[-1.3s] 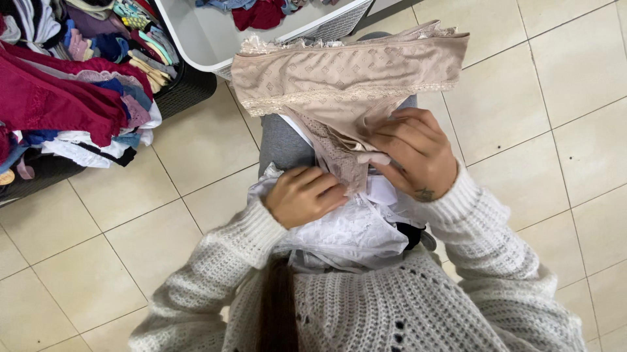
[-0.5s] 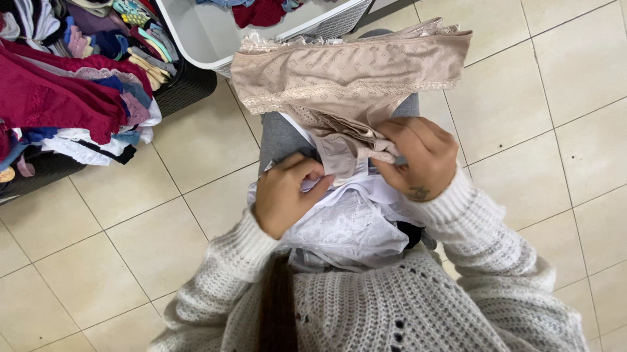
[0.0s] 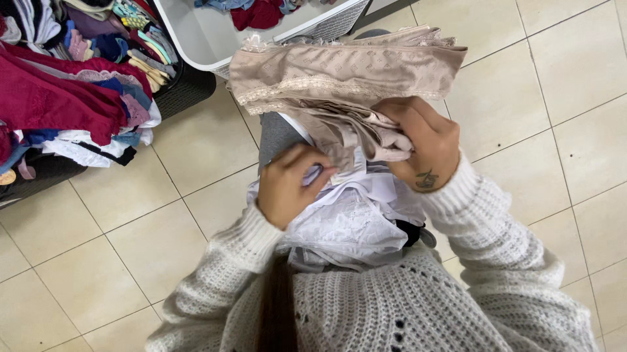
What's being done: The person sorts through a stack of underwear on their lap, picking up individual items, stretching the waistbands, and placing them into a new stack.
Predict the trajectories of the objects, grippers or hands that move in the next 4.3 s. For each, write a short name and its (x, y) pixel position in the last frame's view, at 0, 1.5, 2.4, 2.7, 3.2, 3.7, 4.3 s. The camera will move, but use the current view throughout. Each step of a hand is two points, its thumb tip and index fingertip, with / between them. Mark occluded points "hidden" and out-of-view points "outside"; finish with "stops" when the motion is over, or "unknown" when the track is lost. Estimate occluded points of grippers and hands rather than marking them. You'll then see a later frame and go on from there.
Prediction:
beige patterned panties with lace trim: (347, 83) (346, 126) (318, 116) (322, 126) (353, 120) (338, 112) (358, 132)
left hand: (333, 175)/(327, 165) (273, 116)/(326, 105) (351, 172)/(352, 133) (345, 180)/(347, 135) (329, 132)/(308, 111) (233, 90)/(217, 81) (294, 107)/(285, 85)
right hand: (368, 146)/(374, 121) (365, 199)/(354, 178) (389, 175)/(363, 103) (403, 186)/(404, 164) (414, 102)/(407, 80) (383, 100)/(394, 72) (379, 124)/(370, 114)

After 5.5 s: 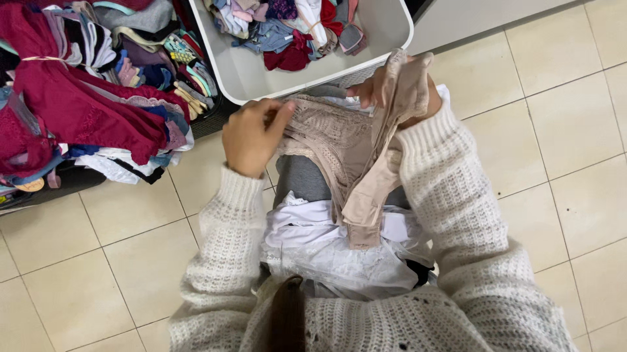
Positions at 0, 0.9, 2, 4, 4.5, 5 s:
beige patterned panties with lace trim: (384, 161) (376, 165) (374, 172) hidden (176, 276) (265, 238)
beige panties with lace trim: hidden hidden hidden (462, 161) (345, 167) (393, 153)
left hand: (293, 107)/(284, 114) (292, 117)/(279, 101) (276, 95)/(279, 77) unknown
right hand: (424, 72)/(385, 102) (404, 94)/(363, 78) (397, 104)/(373, 110) (597, 122)/(584, 94) (313, 122)/(295, 92) (427, 230)/(414, 210)

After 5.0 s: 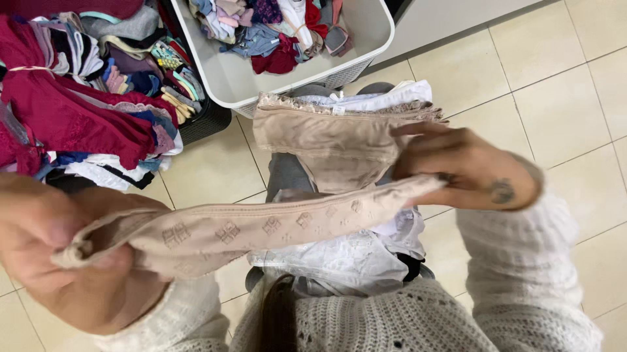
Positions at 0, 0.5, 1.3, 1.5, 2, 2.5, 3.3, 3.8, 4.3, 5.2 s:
beige patterned panties with lace trim: (250, 230) (347, 161) (358, 165) (365, 196) (363, 264) (377, 291) (356, 192) stops
beige panties with lace trim: (341, 147) (341, 147) (386, 140) (378, 202) (366, 251) (382, 267) hidden hidden hidden hidden
beige floral lace panties: (338, 110) (338, 110) (338, 110) (338, 110) (338, 110) (338, 110) (345, 135) (343, 139) (343, 139) (358, 152)
left hand: (122, 251)/(70, 241) (242, 139)/(233, 136) (300, 171)/(271, 119) (353, 229)/(367, 198) (250, 273)/(245, 254) (190, 340)/(205, 299) (259, 114)/(249, 108) (258, 130)/(245, 121) (249, 130)/(246, 118) (234, 148)/(245, 113)
right hand: (407, 213)/(394, 196) (445, 155)/(447, 151) (451, 212)/(442, 217) (410, 301)/(405, 290) (542, 346)/(524, 346) (548, 335)/(552, 337) (421, 135)/(435, 111) (415, 138)/(422, 128) (446, 150)/(444, 132) (469, 150)/(469, 130)

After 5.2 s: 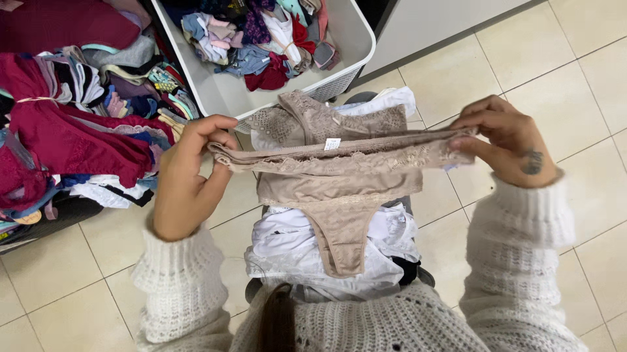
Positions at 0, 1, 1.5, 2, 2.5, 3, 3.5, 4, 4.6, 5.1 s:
beige floral lace panties: (341, 159) (357, 247) (340, 205) (338, 203) (340, 209) stops
beige dotted panties with bow: (328, 122) (328, 122) (328, 122) (328, 122) (343, 141) (347, 140) (336, 139) (328, 138) (354, 172) (397, 131)
left hand: (224, 162)/(233, 129) (182, 254)/(121, 214) (255, 192)/(249, 161) (257, 195)/(252, 159) (297, 94)/(283, 104) (300, 102)/(293, 99) (273, 122)/(269, 113) (274, 134)/(269, 116) (349, 176)/(329, 149) (299, 130)/(306, 114)
right hand: (454, 152)/(452, 133) (597, 249)/(601, 232) (410, 171)/(417, 164) (410, 170)/(416, 156) (406, 149)/(412, 131) (405, 163)/(399, 136) (406, 138)/(403, 132) (401, 133)/(399, 120) (383, 172)/(391, 122) (524, 79)/(547, 36)

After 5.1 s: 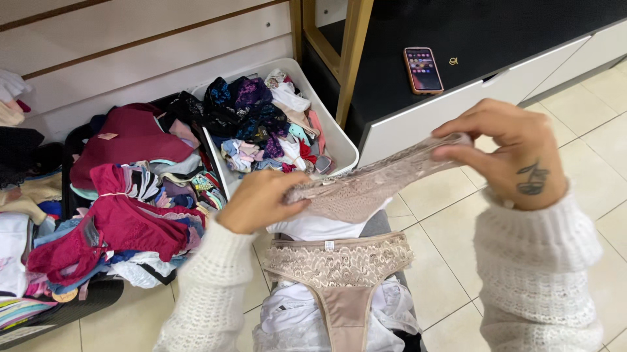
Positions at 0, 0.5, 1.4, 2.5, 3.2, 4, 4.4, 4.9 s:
beige dotted panties with bow: (362, 188) (352, 229) outside (342, 281) stops
beige panties with black tag: (345, 216) (345, 216) (345, 216) (345, 216) (345, 216) (357, 215) (361, 208) (383, 247)
left hand: (307, 206)/(312, 195) (295, 224)/(295, 198) outside/(223, 322) (283, 257)/(270, 233) (300, 231)/(288, 214) (289, 228)/(285, 220) (267, 223)/(251, 234) (262, 257)/(277, 252)
right hand: (431, 162)/(434, 142) (411, 182)/(418, 171) (562, 293)/(566, 284) (401, 241)/(417, 230) (393, 204)/(403, 188) (409, 195)/(413, 187) (457, 198)/(475, 193) (498, 247)/(507, 229)

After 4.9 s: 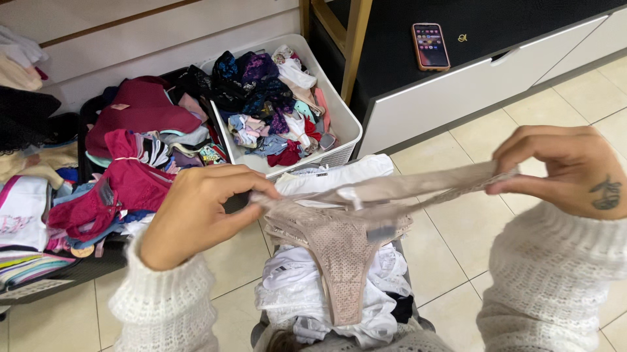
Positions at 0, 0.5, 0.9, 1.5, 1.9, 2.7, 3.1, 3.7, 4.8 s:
beige panties with black tag: (377, 200) (383, 252) (368, 251) (339, 252) (341, 253) (341, 253) (346, 212) (343, 205) (339, 200)
left hand: (263, 205)/(277, 200) (260, 325)/(237, 292) (202, 273)/(188, 263) (280, 223)/(274, 205) (283, 227)/(272, 228) (287, 233)/(282, 222) (279, 209)/(279, 194) (285, 203)/(277, 200) (286, 183)/(275, 186)
right hand: (488, 203)/(497, 186) (523, 195)/(542, 173) (556, 235)/(561, 226) (391, 221)/(399, 211) (393, 217)/(398, 213) (390, 226)/(388, 216) (407, 182)/(403, 172) (381, 172)/(378, 160) (377, 170)/(378, 159)

